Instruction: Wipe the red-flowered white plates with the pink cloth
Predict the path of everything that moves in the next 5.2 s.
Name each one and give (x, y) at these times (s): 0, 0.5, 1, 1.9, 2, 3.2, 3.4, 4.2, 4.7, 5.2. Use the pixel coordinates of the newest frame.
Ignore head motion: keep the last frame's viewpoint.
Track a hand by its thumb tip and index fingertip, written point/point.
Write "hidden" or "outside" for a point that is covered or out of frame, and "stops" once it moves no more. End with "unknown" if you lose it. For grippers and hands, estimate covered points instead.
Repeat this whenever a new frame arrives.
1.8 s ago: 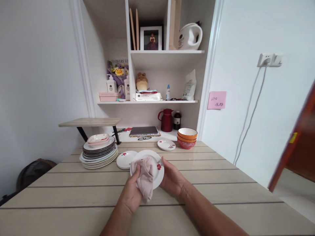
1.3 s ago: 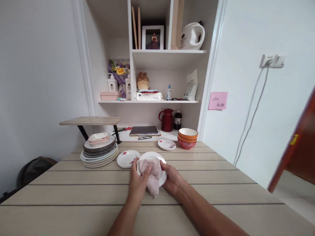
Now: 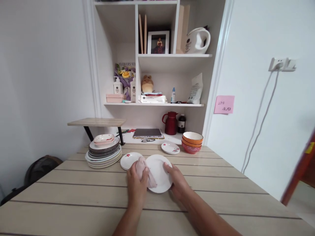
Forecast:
white plate with red flowers: (158, 174) (162, 172) (158, 173) (159, 176) (158, 176) (168, 162) (165, 165) (161, 171) (160, 173) (161, 170)
pink cloth: (145, 172) (148, 173) (146, 174) (147, 175) (145, 172) (146, 163) (149, 165) (158, 168) (157, 164) (157, 163)
left hand: (145, 168)/(138, 161) (147, 166)/(145, 161) (150, 166)/(148, 164) (150, 169)/(146, 163) (148, 167)/(144, 162) (144, 161)/(141, 163) (149, 165)/(147, 162) (155, 172)/(160, 160) (161, 176)/(169, 173) (159, 173)/(164, 172)
right hand: (163, 163)/(160, 163) (166, 160)/(163, 159) (163, 161)/(161, 159) (160, 170)/(155, 165) (160, 169)/(154, 165) (172, 160)/(171, 158) (170, 161)/(167, 161) (167, 162)/(160, 164) (167, 159)/(160, 165) (168, 158)/(161, 162)

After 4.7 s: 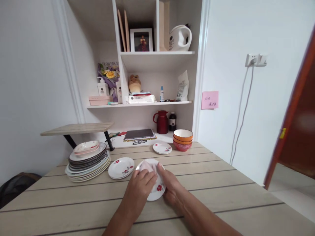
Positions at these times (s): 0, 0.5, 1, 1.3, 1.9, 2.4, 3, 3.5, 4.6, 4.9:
white plate with red flowers: (151, 179) (152, 175) (156, 172) (152, 176) (152, 175) (155, 171) (158, 181) (147, 172) (145, 171) (150, 172)
pink cloth: (147, 170) (147, 168) (146, 167) (146, 168) (148, 168) (151, 171) (147, 179) (141, 174) (137, 174) (143, 179)
left hand: (152, 182)/(161, 178) (150, 179)/(155, 177) (152, 180)/(157, 176) (149, 176)/(155, 168) (151, 177)/(156, 168) (152, 179)/(157, 172) (151, 177)/(144, 164) (143, 169)/(136, 167) (141, 168)/(137, 164) (146, 171)/(139, 166)
right hand: (157, 163)/(151, 169) (159, 162)/(152, 167) (163, 161)/(157, 164) (159, 163)/(153, 164) (161, 163)/(154, 164) (165, 160)/(158, 162) (158, 161)/(154, 167) (153, 166)/(153, 161) (153, 167)/(150, 160) (155, 167)/(154, 159)

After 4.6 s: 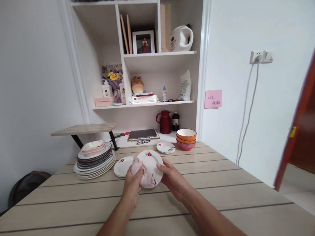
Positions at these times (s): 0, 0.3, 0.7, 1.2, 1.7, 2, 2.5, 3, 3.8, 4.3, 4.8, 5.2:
white plate with red flowers: (149, 168) (154, 170) (162, 177) (147, 166) (154, 168) (160, 174) (153, 168) (162, 167) (155, 173) (154, 175) (154, 173) (154, 172)
pink cloth: (141, 172) (147, 176) (153, 183) (140, 171) (147, 176) (151, 181) (149, 176) (149, 179) (148, 179) (153, 177) (157, 175) (158, 176)
left hand: (145, 166)/(141, 162) (150, 169)/(143, 164) (158, 176)/(154, 169) (144, 167)/(140, 163) (152, 170)/(146, 167) (154, 174)/(151, 171) (150, 168)/(146, 166) (147, 168)/(142, 160) (151, 174)/(146, 165) (152, 174)/(156, 167) (153, 174)/(157, 169) (155, 176)/(158, 169)
right hand: (157, 164)/(153, 158) (159, 165)/(158, 157) (164, 165)/(159, 156) (157, 164)/(153, 160) (160, 166)/(157, 159) (163, 169)/(158, 163) (155, 165)/(151, 166) (165, 163)/(163, 163) (160, 163)/(156, 166) (157, 163)/(152, 165) (159, 160)/(153, 166) (163, 159)/(154, 166)

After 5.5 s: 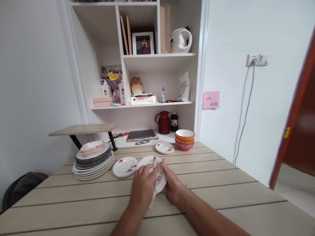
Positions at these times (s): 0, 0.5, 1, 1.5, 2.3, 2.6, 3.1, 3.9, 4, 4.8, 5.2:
white plate with red flowers: (152, 174) (152, 173) (153, 171) (158, 167) (152, 174) (152, 176) (154, 172) (153, 173) (154, 173) (152, 172) (151, 177)
pink cloth: (156, 177) (155, 177) (149, 174) (155, 177) (147, 171) (156, 178) (156, 177) (154, 175) (150, 173) (160, 183) (154, 175)
left hand: (154, 176)/(158, 168) (153, 174)/(154, 169) (150, 171)/(150, 162) (151, 179)/(155, 166) (144, 169)/(148, 164) (151, 175)/(157, 170) (150, 175)/(156, 170) (149, 173)/(153, 166) (147, 173)/(151, 166) (156, 179)/(161, 173) (148, 173)/(152, 166)
right hand: (162, 160)/(150, 168) (161, 161)/(151, 167) (163, 161)/(153, 164) (167, 157)/(158, 162) (161, 160)/(152, 166) (161, 160)/(151, 167) (163, 159)/(153, 165) (161, 160)/(152, 166) (163, 160)/(154, 165) (163, 160)/(153, 167) (158, 161)/(148, 167)

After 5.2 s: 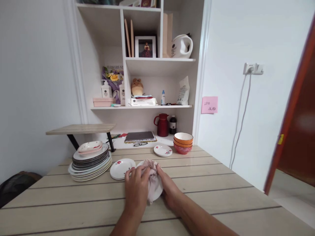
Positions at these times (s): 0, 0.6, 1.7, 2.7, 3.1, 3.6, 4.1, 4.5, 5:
white plate with red flowers: (149, 180) (150, 179) (151, 175) (152, 174) (151, 175) (153, 173) (155, 173) (154, 173) (152, 172)
pink cloth: (152, 178) (149, 176) (153, 179) (153, 178) (157, 186) (157, 186) (153, 184) (152, 177) (153, 169)
left hand: (146, 175)/(150, 169) (143, 174)/(147, 167) (145, 174)/(145, 167) (147, 174)/(147, 167) (152, 180)/(156, 171) (152, 179)/(153, 173) (145, 178)/(149, 172) (144, 177)/(149, 165) (154, 180)/(160, 165)
right hand: (157, 163)/(147, 170) (158, 163)/(148, 169) (159, 162)/(149, 168) (161, 161)/(150, 167) (160, 161)/(149, 168) (161, 161)/(151, 168) (163, 161)/(153, 165) stops

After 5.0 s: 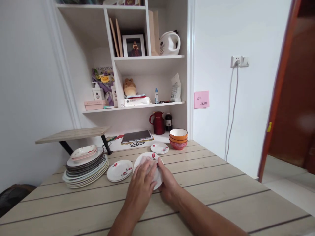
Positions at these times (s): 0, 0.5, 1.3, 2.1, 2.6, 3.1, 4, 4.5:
white plate with red flowers: (148, 171) (155, 166) (147, 177) (156, 166) (146, 177) (139, 175) (146, 181) (142, 177)
pink cloth: (149, 168) (150, 171) (146, 173) (155, 179) (152, 195) (144, 185) (145, 172) (142, 178)
left hand: (151, 179)/(156, 164) (139, 171)/(135, 156) (145, 176)/(145, 161) (145, 171)/(132, 158) (144, 172)/(151, 173) (131, 168)/(143, 166) (140, 170)/(148, 167) (135, 168)/(145, 166)
right hand: (158, 159)/(148, 163) (163, 157)/(156, 158) (152, 163)/(145, 167) (164, 157)/(155, 161) (154, 163)/(146, 173) (148, 188)/(144, 162) (150, 177)/(144, 169) (147, 185)/(144, 178)

